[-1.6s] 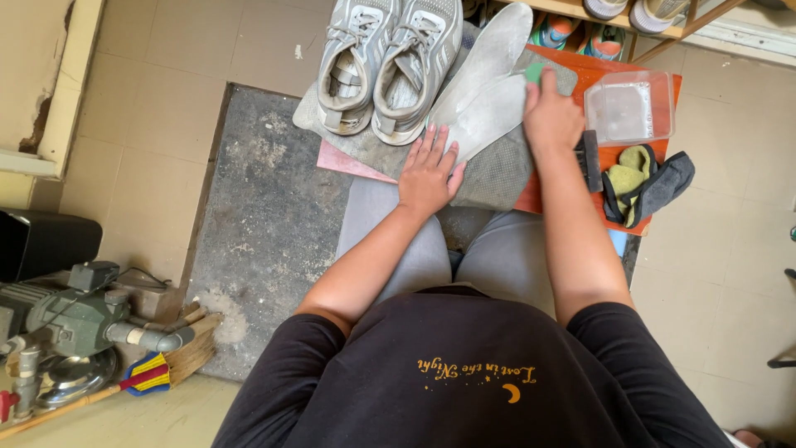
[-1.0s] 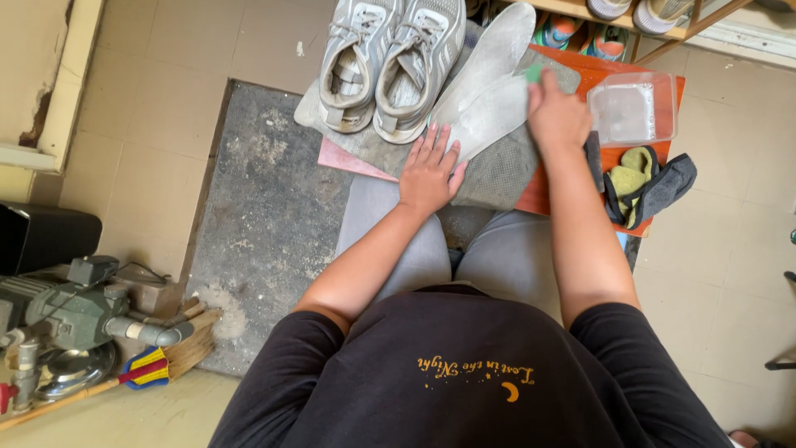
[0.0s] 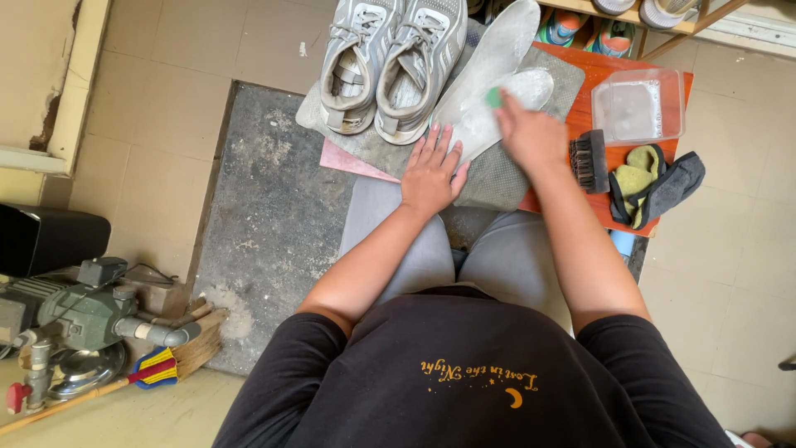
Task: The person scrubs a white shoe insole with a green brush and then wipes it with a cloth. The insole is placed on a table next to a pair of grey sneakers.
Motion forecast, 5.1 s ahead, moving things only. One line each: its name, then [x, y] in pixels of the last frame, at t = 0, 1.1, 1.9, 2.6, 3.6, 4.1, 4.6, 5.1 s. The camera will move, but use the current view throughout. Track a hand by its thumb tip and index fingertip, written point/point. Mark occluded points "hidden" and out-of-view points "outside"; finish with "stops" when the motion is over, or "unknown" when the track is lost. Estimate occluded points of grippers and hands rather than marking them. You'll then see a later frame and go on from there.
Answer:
green scrub brush: [500, 103] [485, 117] [526, 103] [545, 87] [536, 98] [522, 99] [542, 79] [499, 97]
right hand: [496, 112]/[498, 95] [482, 128]/[487, 106] [520, 111]/[534, 98] [541, 87]/[557, 78] [530, 99]/[545, 89] [518, 106]/[528, 90] [539, 82]/[551, 66] [497, 101]/[504, 78]

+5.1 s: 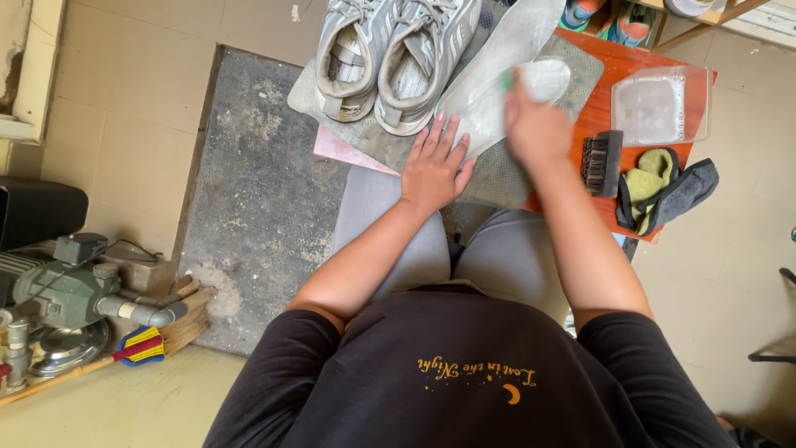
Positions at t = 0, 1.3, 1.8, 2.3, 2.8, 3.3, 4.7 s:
green scrub brush: [510, 87] [606, 149] [615, 168] [515, 138] [493, 116] [553, 60] [534, 87]
white shoe insole: [498, 107] [517, 113] [542, 64] [511, 113] [512, 104] [504, 109] [507, 112]
left hand: [474, 157]/[468, 138] [522, 84]/[556, 57] [471, 49]/outside [484, 182]/[473, 138] [474, 168]/[470, 143] stops
right hand: [508, 92]/[516, 66] [636, 134]/[593, 122] [636, 157]/[617, 165] [508, 145]/[515, 115] [491, 122]/[491, 95] [546, 66]/[563, 38] [535, 98]/[542, 71]

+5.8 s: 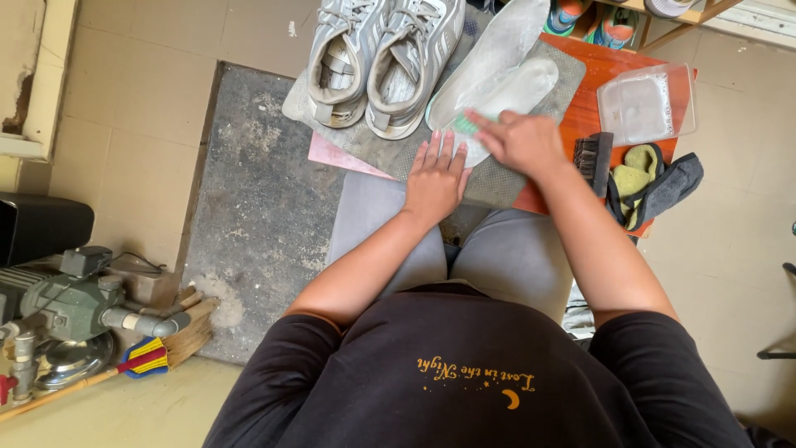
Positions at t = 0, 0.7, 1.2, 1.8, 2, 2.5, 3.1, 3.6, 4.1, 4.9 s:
green scrub brush: [473, 127] [528, 87] [493, 117] [497, 109] [531, 87] [484, 117] [509, 107] [516, 96] [494, 111] [702, 115]
white shoe insole: [501, 105] [489, 119] [496, 120] [490, 122] [486, 123] [495, 113] [490, 119] [492, 114] [502, 103] [516, 100]
left hand: [470, 169]/[464, 146] [470, 169]/[463, 149] [472, 170]/[449, 123] [472, 168]/[440, 130] [473, 168]/[436, 129] [471, 168]/[435, 130] [473, 172]/[445, 121] [476, 170]/[457, 137] [470, 167]/[457, 138] [492, 156]/[485, 126]
right hand: [475, 138]/[468, 111] [495, 100]/[491, 86] [450, 143]/[457, 130] [459, 126]/[486, 111] [488, 92]/[530, 84] [444, 143]/[475, 122] [466, 106]/[508, 99] [505, 97]/[511, 70] [481, 115]/[486, 86] [696, 136]/[725, 115]

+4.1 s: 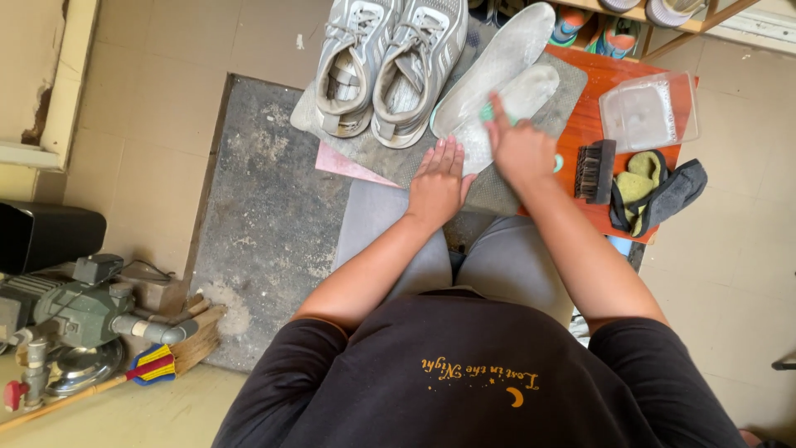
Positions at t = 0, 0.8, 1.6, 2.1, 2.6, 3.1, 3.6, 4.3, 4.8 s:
green scrub brush: [498, 119] [704, 122] [647, 101] [496, 126] [552, 89] [492, 126] [561, 87] [527, 105] [508, 131]
left hand: [475, 174]/[461, 147] [496, 164]/[489, 134] [492, 161]/[481, 110] [496, 168]/[473, 114] [494, 171]/[465, 106] [495, 172]/[466, 108] [498, 168]/[467, 106] [497, 170]/[465, 105] [497, 195]/[465, 105]
right hand: [484, 124]/[489, 96] [698, 143]/[727, 122] [653, 116]/[654, 104] [503, 147]/[506, 135] [550, 103]/[558, 86] [498, 145]/[498, 127] [553, 105]/[569, 86] [527, 131]/[527, 110] [515, 154]/[515, 144]

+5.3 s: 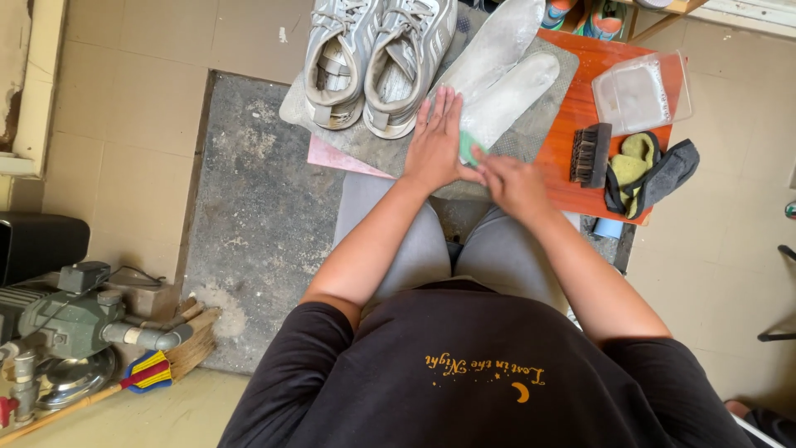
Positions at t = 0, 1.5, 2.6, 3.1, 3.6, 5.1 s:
green scrub brush: [473, 152] [451, 138] [463, 132] [561, 117] [594, 133] [467, 112]
white shoe insole: [502, 105] [487, 113] [489, 110] [503, 105] [498, 83] [494, 102]
left hand: [490, 184]/[456, 95] [445, 172]/[390, 125] [446, 173]/[390, 124] [484, 151]/[477, 102] [523, 31]/[528, 5] [471, 159]/[459, 124]
right hand: [481, 169]/[471, 155] [453, 158]/[475, 161] [470, 149]/[473, 138] [567, 137]/[568, 118] [598, 154]/[603, 134] [471, 125]/[466, 98]

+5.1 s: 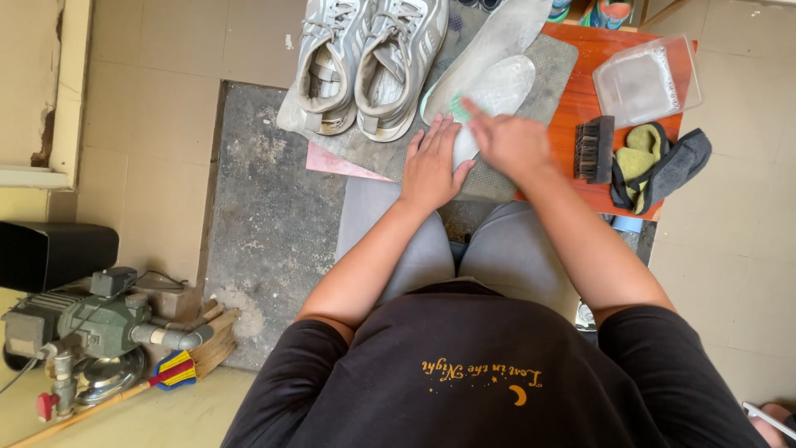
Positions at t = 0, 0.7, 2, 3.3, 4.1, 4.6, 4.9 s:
green scrub brush: [465, 113] [494, 104] [495, 114] [494, 97] [492, 101] [508, 100] [514, 110]
left hand: [471, 161]/[458, 126] [473, 165]/[455, 143] [472, 163]/[458, 123] stops
right hand: [470, 127]/[464, 99] [498, 119]/[497, 106] [495, 130]/[499, 98] [496, 108]/[494, 93] [491, 115]/[490, 89] [509, 116]/[509, 89] [511, 127]/[518, 98]

